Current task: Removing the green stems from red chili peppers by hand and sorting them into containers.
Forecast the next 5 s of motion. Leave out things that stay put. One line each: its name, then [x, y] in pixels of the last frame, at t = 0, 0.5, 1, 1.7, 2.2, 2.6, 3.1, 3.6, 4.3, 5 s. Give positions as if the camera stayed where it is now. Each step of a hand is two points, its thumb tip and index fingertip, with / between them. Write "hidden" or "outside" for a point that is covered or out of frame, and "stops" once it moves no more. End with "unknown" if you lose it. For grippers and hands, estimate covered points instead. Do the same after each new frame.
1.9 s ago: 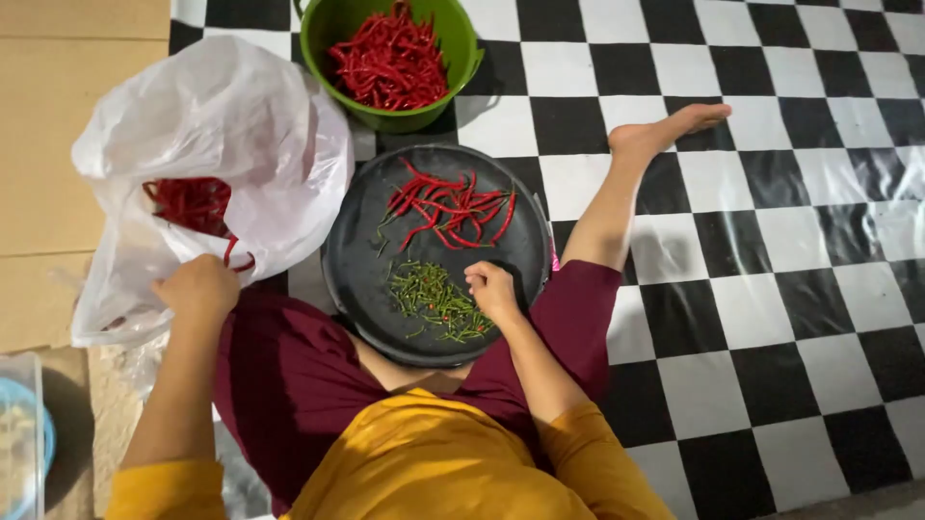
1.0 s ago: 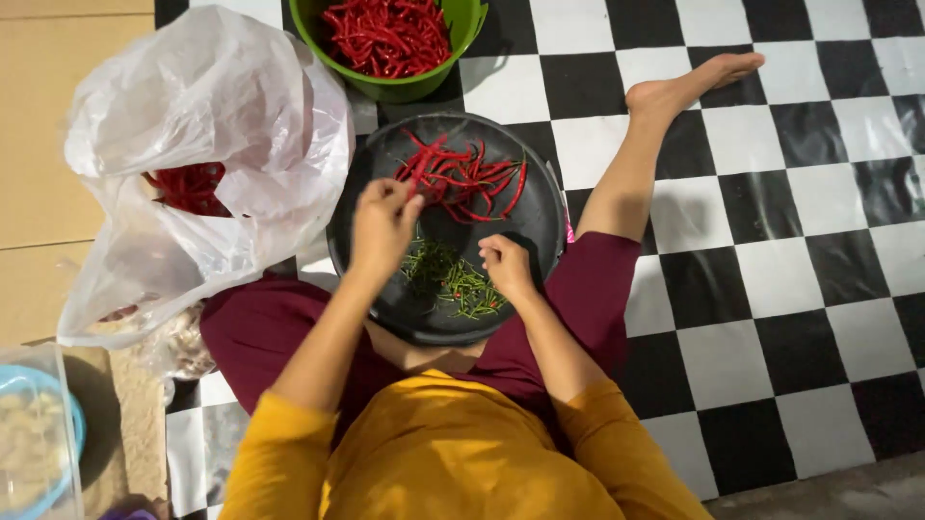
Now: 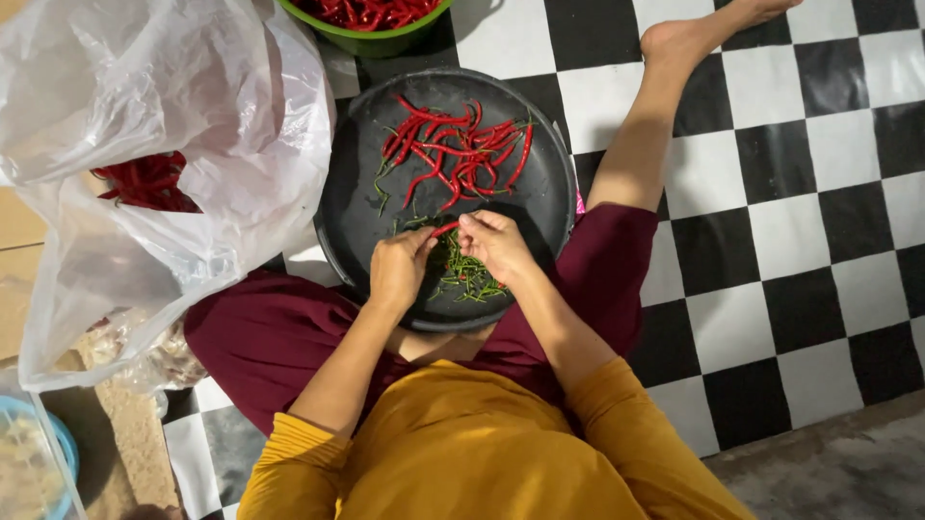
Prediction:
small bunch of red chilies: [442, 230] [356, 218] [409, 217] [399, 221] [395, 204] outside hidden hidden hidden hidden
curved red chili: hidden hidden hidden hidden hidden hidden [427, 170] [455, 214] [422, 109] hidden
handful of red chilies: hidden hidden hidden hidden hidden hidden hidden [409, 129] [424, 141] [435, 151]
left hand: [434, 244]/[435, 232] [386, 209]/[379, 228] [415, 214]/[417, 219] [411, 215]/[412, 200] [397, 196]/[401, 190] outside [433, 195]/[426, 189] [447, 236]/[447, 233] [418, 129]/[416, 125] [425, 159]/[425, 155]
right hand: [461, 215]/[460, 220] [473, 215]/[471, 199] [441, 236]/[440, 234] [449, 233]/[453, 224] [485, 198]/[486, 200] [486, 216]/[487, 209] [485, 220]/[479, 212] [476, 205]/[473, 195] [490, 201]/[491, 206] [485, 211]/[484, 199]

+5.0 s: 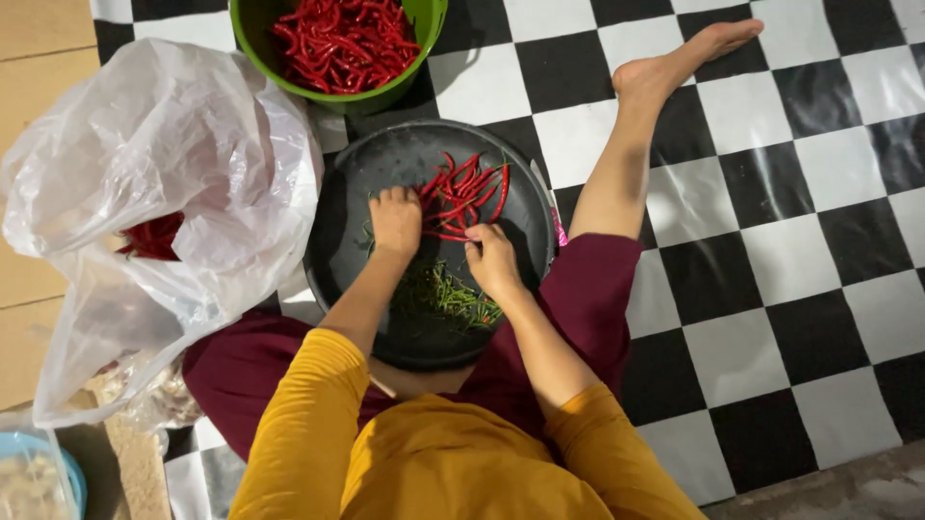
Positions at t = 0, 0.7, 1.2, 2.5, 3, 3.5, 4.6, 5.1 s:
handful of red chilies: [421, 192] [437, 228] [433, 238] [427, 212] [418, 222] [446, 225] [402, 205] hidden
left hand: [410, 201]/[410, 197] [413, 253]/[414, 247] [422, 258]/[418, 242] [423, 207]/[424, 215] [411, 213]/[419, 214] [450, 238]/[452, 236] [386, 211]/[384, 209] [378, 153]/[371, 149]
right hand: [467, 247]/[466, 236] [476, 229]/[476, 205] [449, 244]/[451, 232] [463, 239]/[454, 230] [450, 253]/[446, 237] [473, 241]/[475, 243] stops

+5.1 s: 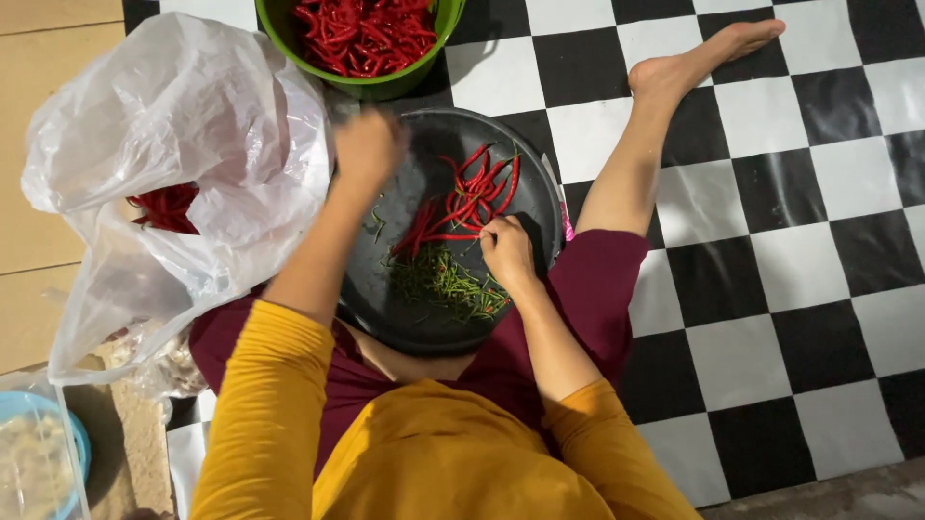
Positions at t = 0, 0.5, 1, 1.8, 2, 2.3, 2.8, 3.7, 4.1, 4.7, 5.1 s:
slender red chili: hidden [418, 188] [425, 207] [360, 22] hidden hidden hidden hidden hidden hidden hidden
long red chili: hidden hidden hidden [411, 223] [411, 223] [417, 217] [453, 220] [430, 197] [438, 201] [374, 6] hidden
left hand: [398, 140]/[391, 135] [425, 203]/[420, 200] [416, 187]/[423, 185] [386, 32]/outside [402, 138]/[397, 141] [418, 217]/[409, 212] [450, 228]/[447, 218] [428, 193]/[424, 199] [436, 195]/[432, 201] [377, 9]/outside [436, 225]/[433, 216]
right hand: [482, 237]/[483, 235] [482, 233]/[480, 228] [458, 236]/[455, 225] [486, 222]/[487, 219] [483, 225]/[486, 221] [477, 235]/[481, 233] [468, 219]/[470, 217] [478, 219]/[476, 214] [455, 234]/[452, 233] [478, 232]/[477, 229] [480, 234]/[479, 219]

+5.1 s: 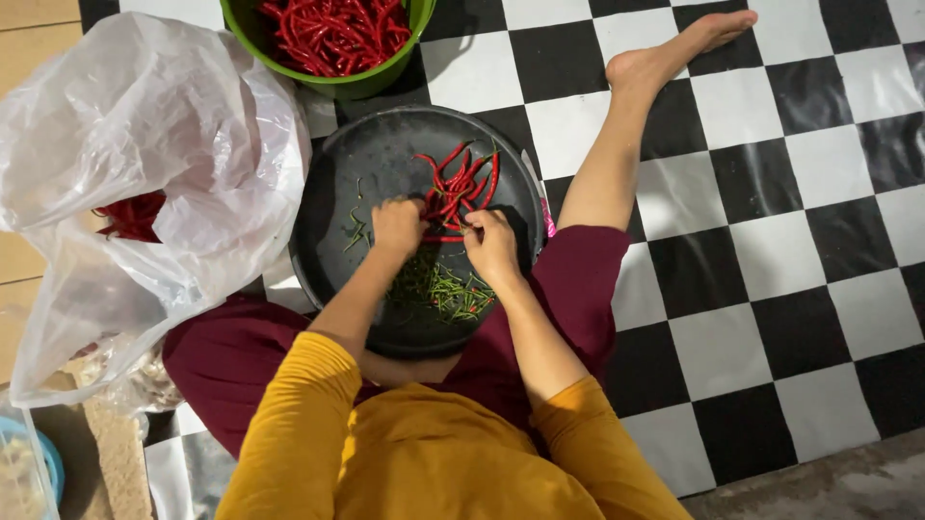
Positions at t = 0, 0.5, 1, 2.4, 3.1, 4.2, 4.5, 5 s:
bunch of long red chilies: [431, 211] [440, 218] [440, 214] [443, 194] [416, 195] [406, 197] [410, 201] outside
left hand: [424, 225]/[420, 216] [416, 216]/[413, 217] [421, 223]/[416, 214] [443, 219]/[436, 207] [434, 209]/[433, 211] [421, 193]/[429, 184] [417, 186]/[429, 181] outside
right hand: [468, 234]/[467, 218] [466, 214]/[470, 205] [480, 209]/[482, 215] [448, 228]/[446, 225] [486, 209]/[486, 206] [445, 231]/[443, 225] [454, 225]/[449, 223] [461, 227]/[460, 230]

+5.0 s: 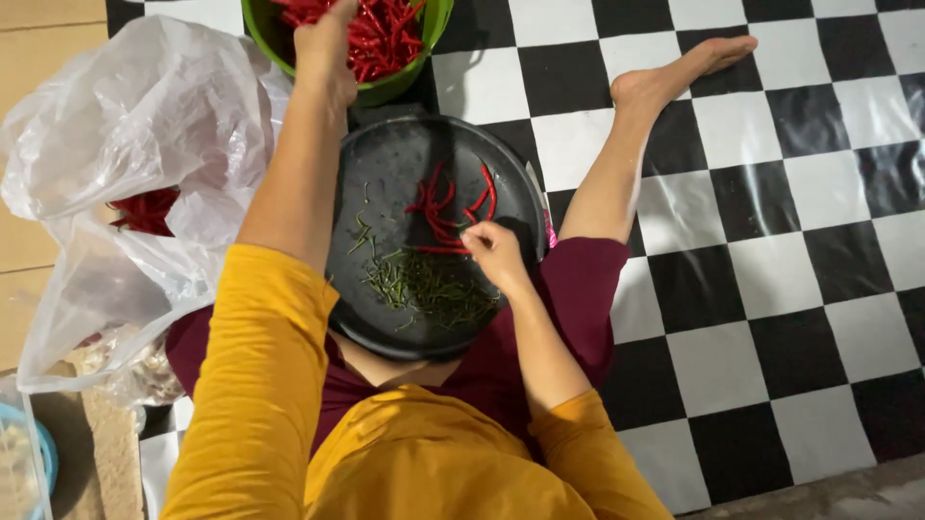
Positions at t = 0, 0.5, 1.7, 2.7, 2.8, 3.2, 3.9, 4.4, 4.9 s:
few curved red chilies: [432, 195] [433, 184] [430, 216] [434, 216] [432, 216] [424, 219] [410, 227] [442, 236] [418, 232]
left hand: [345, 3]/[345, 4] [437, 203]/[413, 193] [420, 202]/[420, 202] [423, 209]/[421, 207] [421, 208]/[418, 204] [424, 213]/[421, 205] [399, 211]/[406, 205] [438, 244]/[444, 245] [427, 236]/[429, 234]
right hand: [467, 240]/[466, 242] [461, 261]/[463, 252] [476, 222]/[473, 214] [460, 230]/[458, 230] [470, 228]/[469, 224] [468, 228]/[466, 230] [469, 226]/[468, 230] [470, 219]/[466, 217] [477, 228]/[478, 238]

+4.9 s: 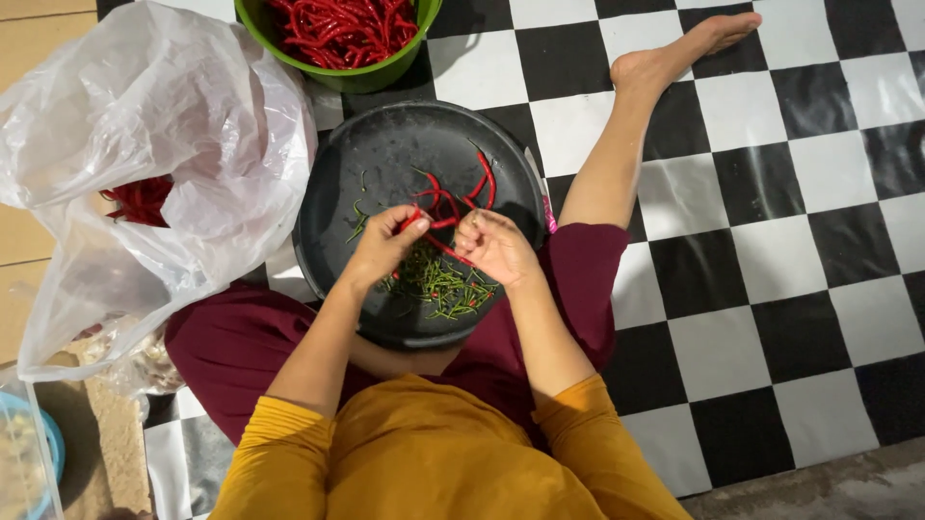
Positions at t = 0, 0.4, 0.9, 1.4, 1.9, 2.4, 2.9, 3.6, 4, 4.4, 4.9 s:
thin curved red chili: hidden hidden [432, 192] [432, 192] [432, 192] [422, 203] [417, 219] [408, 225] [419, 218] [401, 214] [357, 227]
right hand: [476, 216]/[477, 226] [442, 229]/[445, 216] [485, 203]/[485, 211] [475, 215]/[475, 219] [453, 226]/[449, 213] [452, 229]/[456, 210] [448, 230]/[445, 224] [446, 233]/[442, 230] [447, 228]/[444, 226] [471, 214]/[467, 212] [461, 236]/[455, 222]

